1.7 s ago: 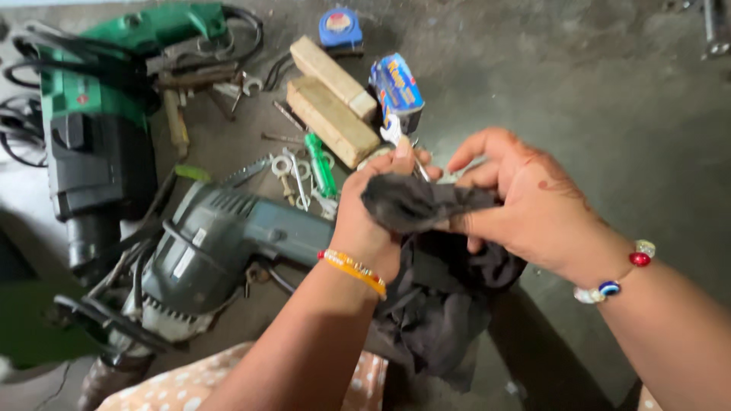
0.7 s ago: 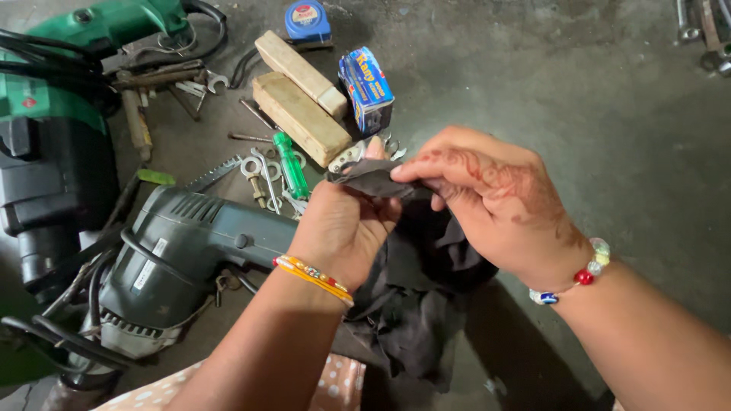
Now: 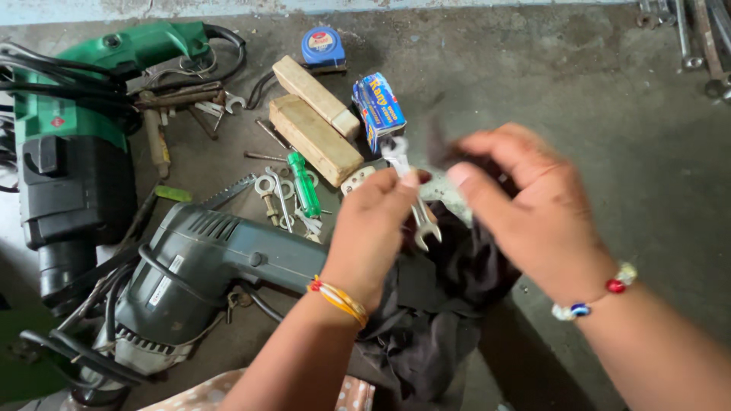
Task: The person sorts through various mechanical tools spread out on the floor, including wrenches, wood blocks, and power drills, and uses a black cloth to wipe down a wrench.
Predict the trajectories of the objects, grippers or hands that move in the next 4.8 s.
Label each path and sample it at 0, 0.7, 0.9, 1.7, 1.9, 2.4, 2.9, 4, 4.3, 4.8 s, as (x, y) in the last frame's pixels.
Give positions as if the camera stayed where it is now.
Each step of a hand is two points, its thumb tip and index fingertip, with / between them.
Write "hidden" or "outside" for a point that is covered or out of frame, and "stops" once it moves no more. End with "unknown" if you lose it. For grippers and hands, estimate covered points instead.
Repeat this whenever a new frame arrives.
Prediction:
silver open-ended wrench: (411, 194) (442, 192) (442, 189) (446, 201) (444, 194) (441, 189) (443, 182) (434, 178) (420, 179) (542, 56)
left hand: (410, 181)/(426, 191) (435, 194)/(438, 201) (431, 190)/(438, 198) (442, 195)/(449, 213) (433, 189)/(449, 210) (429, 183)/(441, 207) (429, 181)/(447, 204) (420, 184)/(436, 204) (410, 182)/(416, 199) (544, 48)/(530, 59)
right hand: (457, 176)/(453, 157) (453, 172)/(469, 143) (458, 169)/(480, 155) (468, 173)/(473, 170) (479, 161)/(474, 160) (484, 151)/(472, 149) (495, 147)/(482, 133) (514, 140)/(510, 172) (456, 193)/(470, 184) (560, 85)/(563, 51)

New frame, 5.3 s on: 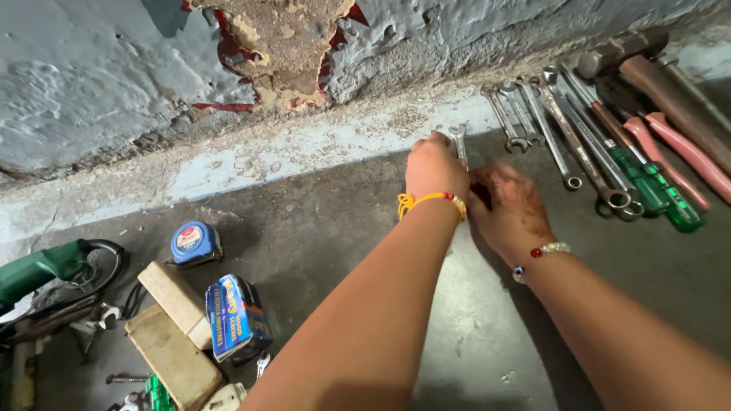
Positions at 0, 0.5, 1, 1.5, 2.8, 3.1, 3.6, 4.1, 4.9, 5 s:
silver open-ended wrench: (460, 148) (459, 148) (475, 154) (478, 141) (483, 121) (480, 117) (478, 117) stops
left hand: (459, 163)/(445, 146) (468, 178)/(456, 147) (471, 173)/(464, 138) (484, 175)/(464, 135) (481, 165)/(490, 147) (482, 164)/(485, 147) (477, 154)/(475, 141) (476, 152)/(474, 135) (473, 148)/(472, 126) (474, 149)/(472, 127)
right hand: (469, 194)/(469, 182) (485, 183)/(482, 150) (482, 183)/(489, 144) (509, 181)/(511, 146) (505, 180)/(507, 154) (503, 175)/(498, 151) (501, 179)/(494, 146) (496, 182)/(489, 148) stops

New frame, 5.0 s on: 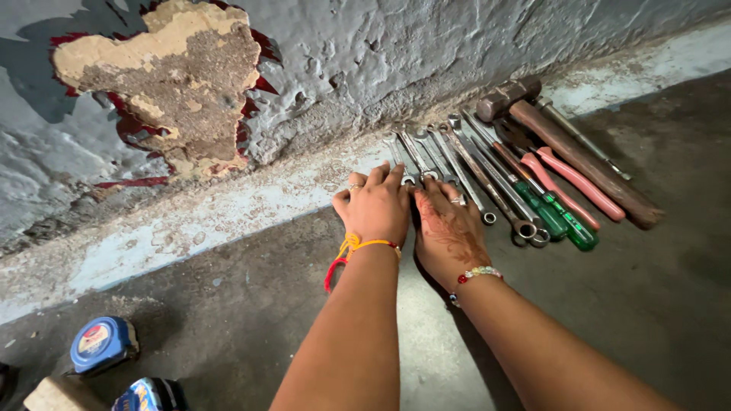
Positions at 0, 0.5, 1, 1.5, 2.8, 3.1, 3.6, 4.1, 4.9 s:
left hand: (405, 189)/(400, 168) (408, 189)/(394, 171) (409, 243)/(378, 205) outside/(374, 375) outside outside outside outside outside
right hand: (427, 222)/(416, 189) (430, 222)/(422, 196) (419, 240)/(419, 203) (405, 377)/(393, 337) outside outside outside outside outside

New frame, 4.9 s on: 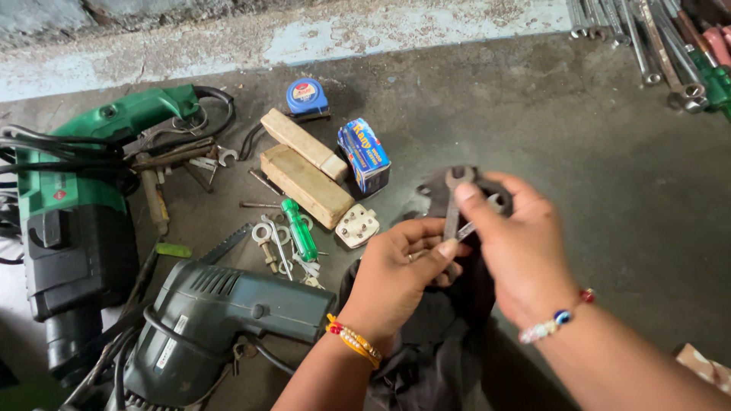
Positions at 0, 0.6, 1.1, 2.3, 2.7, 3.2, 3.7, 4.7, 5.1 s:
black cloth: (440, 320) (432, 326) (434, 327) (419, 342) (365, 261) stops
small silver open-ended wrench: (473, 224) (453, 212) (449, 207) (400, 184) (397, 180) (519, 50) (527, 16) (539, 13) (543, 12)
dark rusty wrench: (453, 209) (430, 184) (412, 188) (419, 191) stops
left hand: (452, 247)/(459, 235) (430, 228)/(441, 230) (420, 223)/(431, 223) (410, 204)/(419, 207) (407, 188)/(399, 182) (518, 83)/(503, 47) (543, 46)/(527, 40) (547, 54)/(544, 29) (538, 57)/(552, 36)
right hand: (461, 193)/(463, 183) (438, 211)/(436, 210) (440, 209)/(433, 216) (404, 251)/(444, 257) (464, 166)/(471, 177) (599, 61)/(600, 51) (582, 53)/(581, 31) (560, 64)/(567, 30) (560, 62)/(562, 35)

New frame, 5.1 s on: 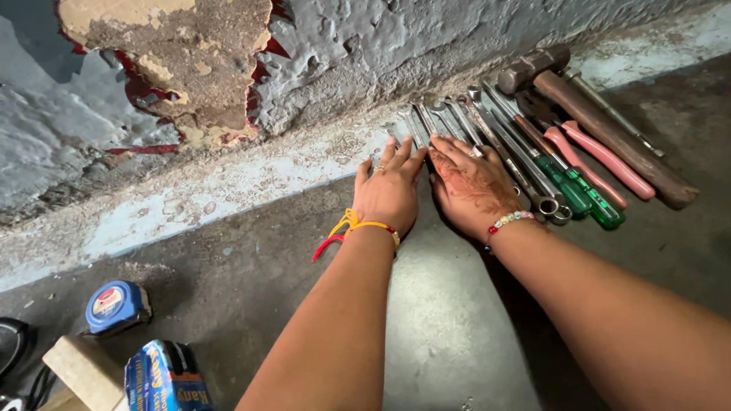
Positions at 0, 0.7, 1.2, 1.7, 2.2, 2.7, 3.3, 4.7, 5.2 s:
small silver open-ended wrench: (393, 137) (409, 152) (409, 152) (409, 152) (409, 152) (395, 141) (411, 121) stops
left hand: (413, 175)/(423, 149) (406, 227)/(390, 191) outside/(387, 397) outside (336, 343)/(334, 293) (400, 216)/(386, 181) (396, 198)/(387, 168) (387, 194)/(368, 170) (384, 194)/(359, 173)
right hand: (437, 179)/(430, 150) (420, 228)/(404, 193) (396, 404)/(374, 350) outside (361, 299)/(360, 255) (403, 209)/(410, 169) (402, 182)/(410, 145) (401, 181)/(424, 142) (409, 174)/(450, 139)

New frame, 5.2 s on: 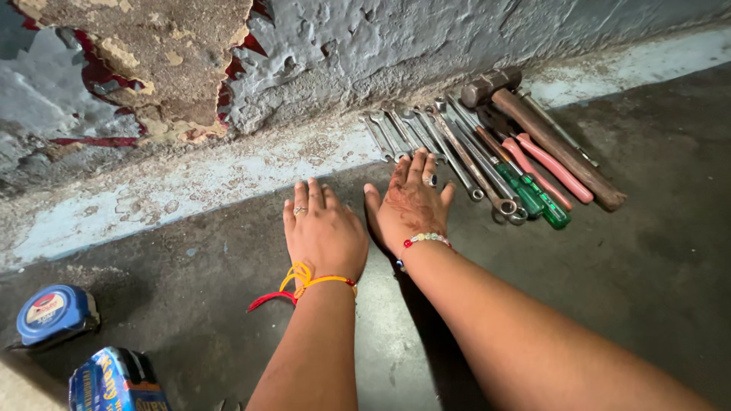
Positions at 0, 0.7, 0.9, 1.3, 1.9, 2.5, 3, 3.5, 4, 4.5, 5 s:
left hand: (346, 207)/(322, 186) (352, 219)/(319, 187) (341, 277)/(324, 238) outside outside outside outside outside outside outside outside
right hand: (370, 188)/(408, 157) (358, 218)/(364, 175) (350, 269)/(349, 223) outside outside outside outside outside outside outside outside

